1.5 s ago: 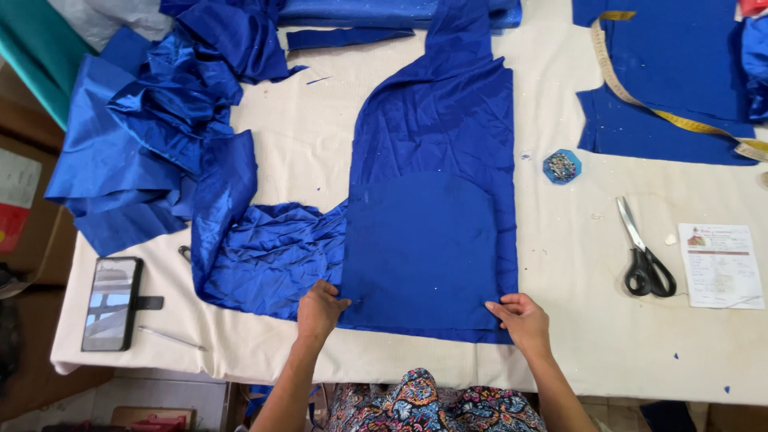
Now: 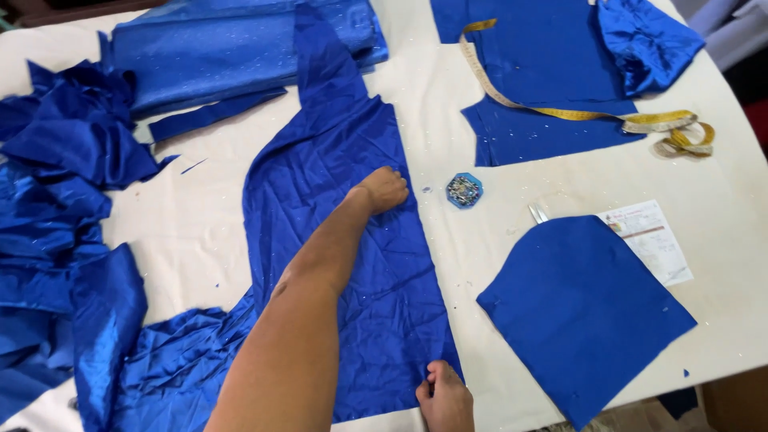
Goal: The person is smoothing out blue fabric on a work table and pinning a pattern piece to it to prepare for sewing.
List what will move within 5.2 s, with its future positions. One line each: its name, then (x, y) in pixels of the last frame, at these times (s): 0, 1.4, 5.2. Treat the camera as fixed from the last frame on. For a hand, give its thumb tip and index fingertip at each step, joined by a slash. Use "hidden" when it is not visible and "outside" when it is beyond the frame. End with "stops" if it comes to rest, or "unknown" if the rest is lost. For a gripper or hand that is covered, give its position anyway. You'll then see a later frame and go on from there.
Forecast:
blue satin fabric panel: (350, 246) (393, 233) (388, 225)
left hand: (397, 194)/(396, 198) (452, 177)/(455, 178) (399, 86)/(401, 45)
right hand: (425, 383)/(430, 370) (499, 373)/(510, 365) unknown

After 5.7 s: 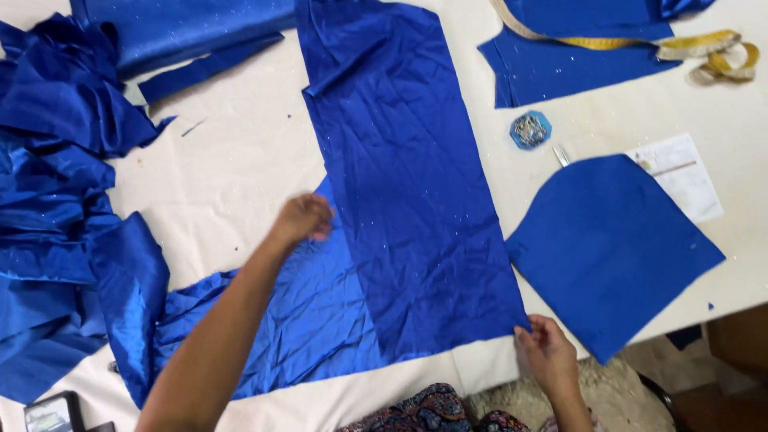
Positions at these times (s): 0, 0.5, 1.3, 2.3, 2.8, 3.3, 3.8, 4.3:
blue satin fabric panel: (402, 204) (397, 210) (393, 227) (395, 211) (393, 211) (392, 211) (391, 207) (392, 216)
left hand: (321, 214)/(326, 207) (370, 317)/(361, 308) (358, 359)/(355, 370) (343, 231)/(343, 231) (334, 235)/(329, 237) (343, 188)/(323, 190) (272, 183)/(253, 172) (365, 367)/(366, 365)
right hand: (519, 330)/(529, 321) (527, 338)/(532, 322) (522, 349)/(519, 333) (381, 359)/(383, 355) (376, 358)/(373, 343) (382, 348)/(383, 342) (385, 352)/(384, 344) (527, 311)/(536, 301)

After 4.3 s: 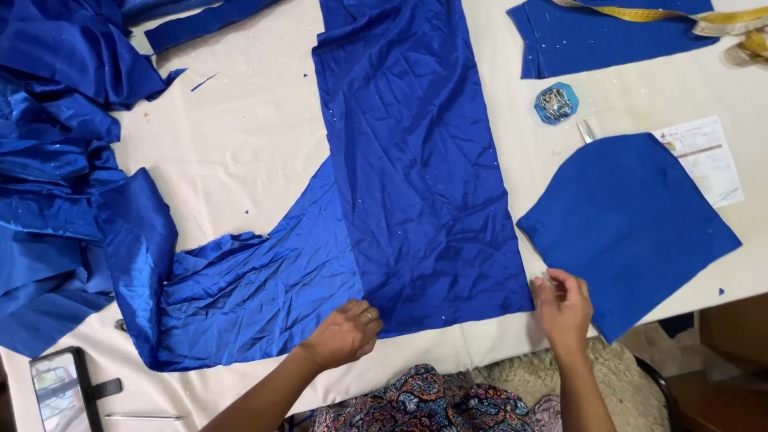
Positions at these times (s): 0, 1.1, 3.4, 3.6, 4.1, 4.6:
blue satin fabric panel: (408, 180) (403, 187) (400, 160) (398, 157) (403, 169) (400, 174)
left hand: (375, 329)/(377, 328) (363, 344)/(361, 341) (387, 299)/(387, 301) (375, 282)/(380, 274) (377, 330)/(374, 261) (377, 330)/(368, 266)
right hand: (540, 281)/(549, 272) (520, 299)/(532, 308) (352, 138)/(347, 108) (439, 131)/(445, 107) (525, 242)/(523, 236) (524, 297)/(529, 304)

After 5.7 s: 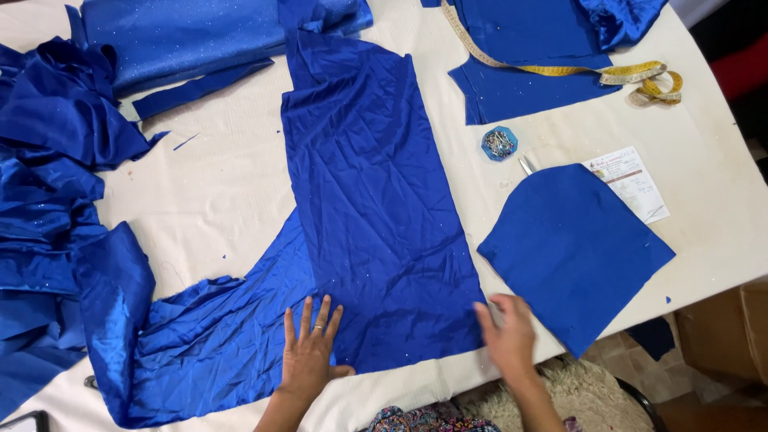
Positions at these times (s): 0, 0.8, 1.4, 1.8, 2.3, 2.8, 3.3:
blue satin fabric panel: (370, 216) (367, 212) (368, 207) (372, 209) (376, 201) stops
left hand: (353, 373)/(340, 307) (354, 372)/(342, 297) (419, 291)/(419, 266) (417, 309)/(402, 263) (375, 289)/(369, 259) (397, 230)/(397, 210) (391, 239)/(354, 196)
right hand: (477, 305)/(487, 300) (399, 197)/(400, 175) (438, 270)/(426, 253) (412, 276)/(425, 243) (420, 255)/(424, 239) (405, 217)/(399, 199) (407, 223)/(438, 179)

